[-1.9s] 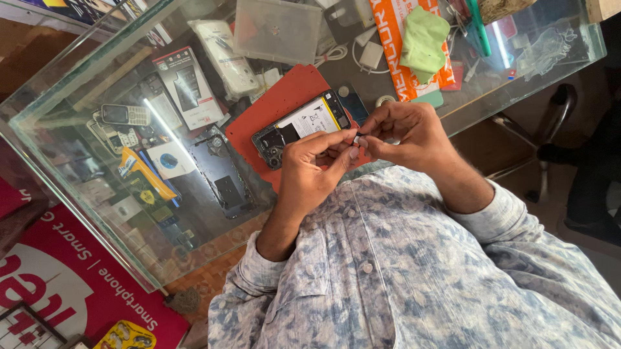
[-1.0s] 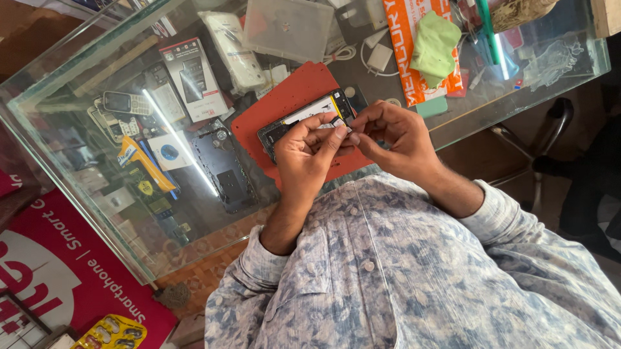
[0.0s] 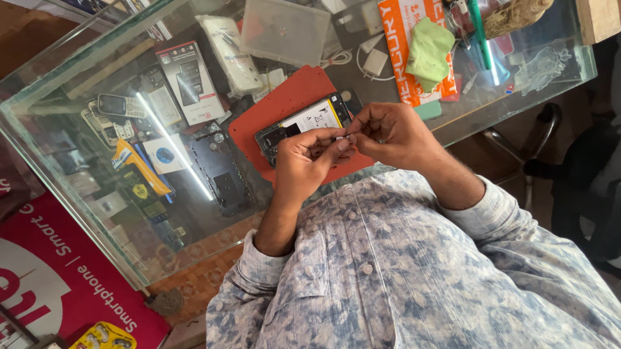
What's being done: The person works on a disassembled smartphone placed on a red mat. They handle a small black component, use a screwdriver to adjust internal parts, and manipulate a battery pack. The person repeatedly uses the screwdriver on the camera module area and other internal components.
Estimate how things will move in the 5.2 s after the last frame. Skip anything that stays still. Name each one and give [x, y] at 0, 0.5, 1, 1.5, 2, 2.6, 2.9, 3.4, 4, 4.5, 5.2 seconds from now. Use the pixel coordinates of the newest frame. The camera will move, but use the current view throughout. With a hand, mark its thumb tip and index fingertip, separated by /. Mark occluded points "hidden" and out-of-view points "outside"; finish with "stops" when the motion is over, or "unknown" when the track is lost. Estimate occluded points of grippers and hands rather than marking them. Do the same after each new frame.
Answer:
opened black smartphone: [304, 129] [304, 129] [304, 129] [304, 129] [304, 129] [304, 129] [304, 129] [304, 129] [310, 140] [305, 123] [352, 143]
small black SIM tray: [344, 138] [344, 136] [344, 133] [343, 133] [344, 137] [344, 135] [344, 134] [337, 134] [249, 159] [231, 161] [310, 156]
left hand: [343, 142]/[346, 132] [336, 138]/[339, 129] [337, 135]/[341, 124] [334, 135]/[337, 123] [334, 139]/[337, 129] [336, 137]/[338, 129] [338, 140]/[335, 131] [340, 144]/[336, 124] [246, 163]/[242, 155] [229, 166]/[225, 160] [305, 165]/[301, 155]
right hand: [354, 140]/[351, 134] [353, 139]/[349, 133] [355, 134]/[352, 128] [352, 132]/[353, 128] [356, 137]/[353, 131] [355, 136]/[353, 130] [354, 133]/[354, 126] [347, 140]/[349, 131] [326, 170]/[292, 131] [296, 134]/[266, 121] [360, 135]/[341, 115]

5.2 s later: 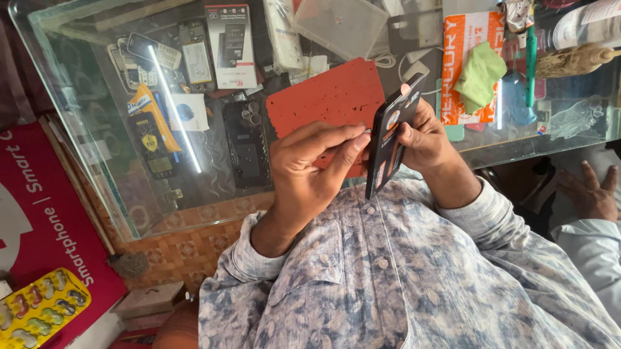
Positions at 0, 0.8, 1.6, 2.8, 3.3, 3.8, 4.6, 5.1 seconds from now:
opened black smartphone: [392, 136] [395, 131] [394, 131] [391, 131] [392, 132] [390, 131] [385, 149] [383, 150]
small black SIM tray: [368, 132] [351, 130] [356, 119] [352, 121] hidden hidden hidden hidden
left hand: [359, 140]/[359, 128] [352, 136]/[343, 123] [356, 126]/[356, 116] [350, 130]/[346, 119] [353, 131]/[348, 123] [350, 127]/[348, 118] [367, 152]/[382, 112] [356, 148]/[362, 115]
right hand: [403, 129]/[389, 106] [396, 134]/[395, 113] [393, 131]/[394, 114] [391, 130]/[390, 111] [393, 133]/[393, 115] [388, 133]/[392, 116] [396, 142]/[374, 124] [386, 140]/[365, 125]

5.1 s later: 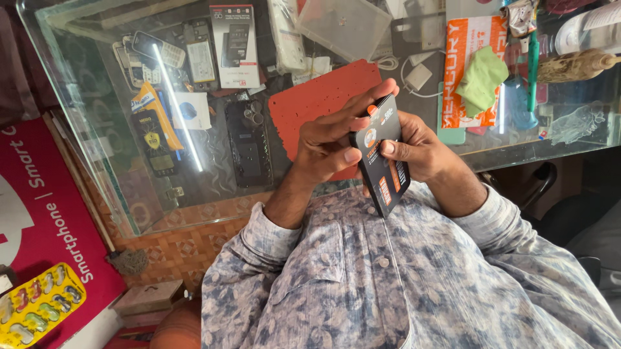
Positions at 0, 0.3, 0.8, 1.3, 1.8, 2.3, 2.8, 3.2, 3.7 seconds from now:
opened black smartphone: [383, 155] [365, 146] [347, 120] [344, 123] [337, 124] [339, 125] [343, 123] stops
left hand: [357, 153]/[363, 122] [303, 135]/[343, 96] [339, 172]/[318, 114] [329, 154]/[315, 117] [341, 153]/[320, 114] [337, 148]/[318, 114] stops
right hand: [387, 145]/[366, 130] [362, 147]/[353, 126] [329, 141]/[324, 110] [359, 138]/[361, 96] [379, 96]/[379, 90] [384, 101]/[384, 94] [382, 102]/[388, 90] [402, 97]/[399, 83] [380, 95]/[386, 91]

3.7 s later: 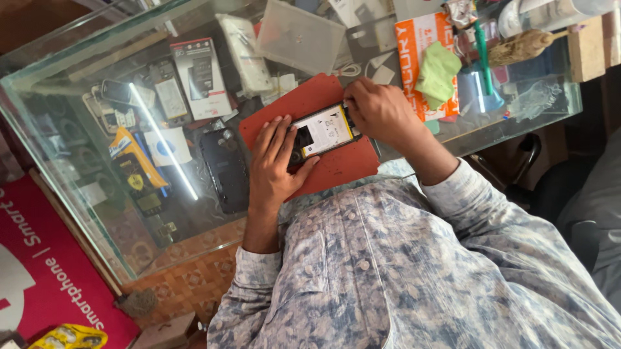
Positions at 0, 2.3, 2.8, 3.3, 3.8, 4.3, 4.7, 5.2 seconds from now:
orange precision screwdriver: hidden hidden [350, 164] [351, 159] [335, 177] [316, 170] [310, 155] [301, 158]
left hand: [317, 156]/[293, 128] [198, 185]/[196, 182] [235, 172]/[230, 170] [264, 175]/[257, 173] [312, 181]/[289, 171] [308, 167]/[290, 158] [300, 165]/[289, 155] [270, 168]/[264, 160]

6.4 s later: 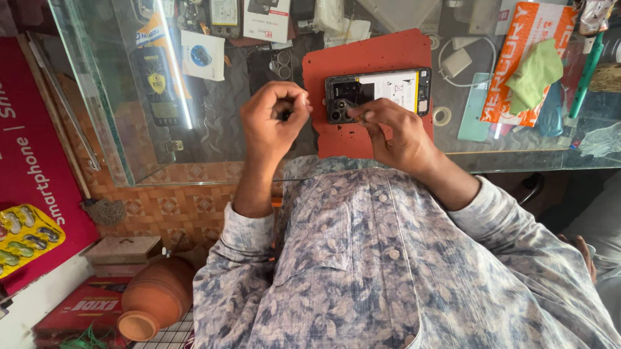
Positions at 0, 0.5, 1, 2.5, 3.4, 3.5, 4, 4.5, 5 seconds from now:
orange precision screwdriver: [359, 115] [371, 112] [389, 126] [372, 88] [366, 85] [354, 83] [357, 80] [379, 96] [354, 117]
left hand: [302, 97]/[296, 95] [336, 121]/[317, 109] [355, 126]/[336, 109] [336, 99]/[338, 72] [295, 110]/[295, 106] [294, 109]/[293, 106] [313, 106]/[305, 101] [340, 114]/[318, 101] [339, 111]/[320, 98]
right hand: [362, 126]/[371, 118] [367, 121]/[387, 110] [378, 130]/[415, 127] [367, 94]/[386, 80] [352, 88]/[373, 75] [353, 91]/[371, 76] [355, 90]/[375, 76] [368, 100]/[404, 91] [356, 116]/[372, 111]

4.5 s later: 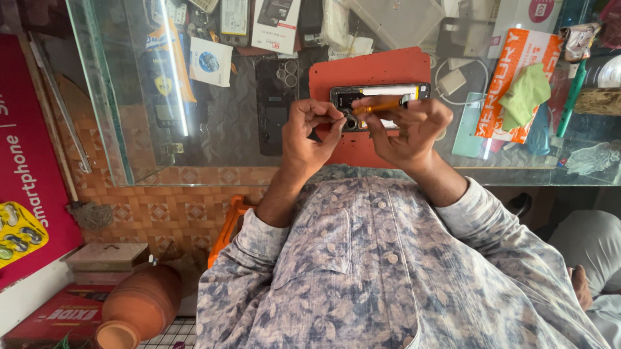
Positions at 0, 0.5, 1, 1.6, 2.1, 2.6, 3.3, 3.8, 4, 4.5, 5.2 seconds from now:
orange precision screwdriver: [382, 106] [357, 124] [347, 83] [341, 83] [337, 82] [335, 83] [381, 114] [372, 125] [357, 126] [348, 91] [349, 89]
left hand: [342, 121]/[322, 108] [341, 119]/[324, 105] [321, 98]/[322, 78] [286, 101]/[288, 86] [276, 114]/[277, 107] [276, 121]/[273, 121] [327, 123]/[313, 116] [341, 127]/[325, 114] [339, 120]/[324, 106] [325, 106]/[323, 86] [276, 105]/[275, 90]
right hand: [370, 110]/[407, 102] [358, 124]/[376, 119] [351, 89]/[362, 80] [339, 93]/[356, 79] [334, 92]/[355, 73] [336, 90]/[351, 73] [368, 116]/[406, 109] [358, 130]/[395, 125] [353, 126]/[371, 125] [354, 98]/[362, 87] [338, 94]/[357, 80]

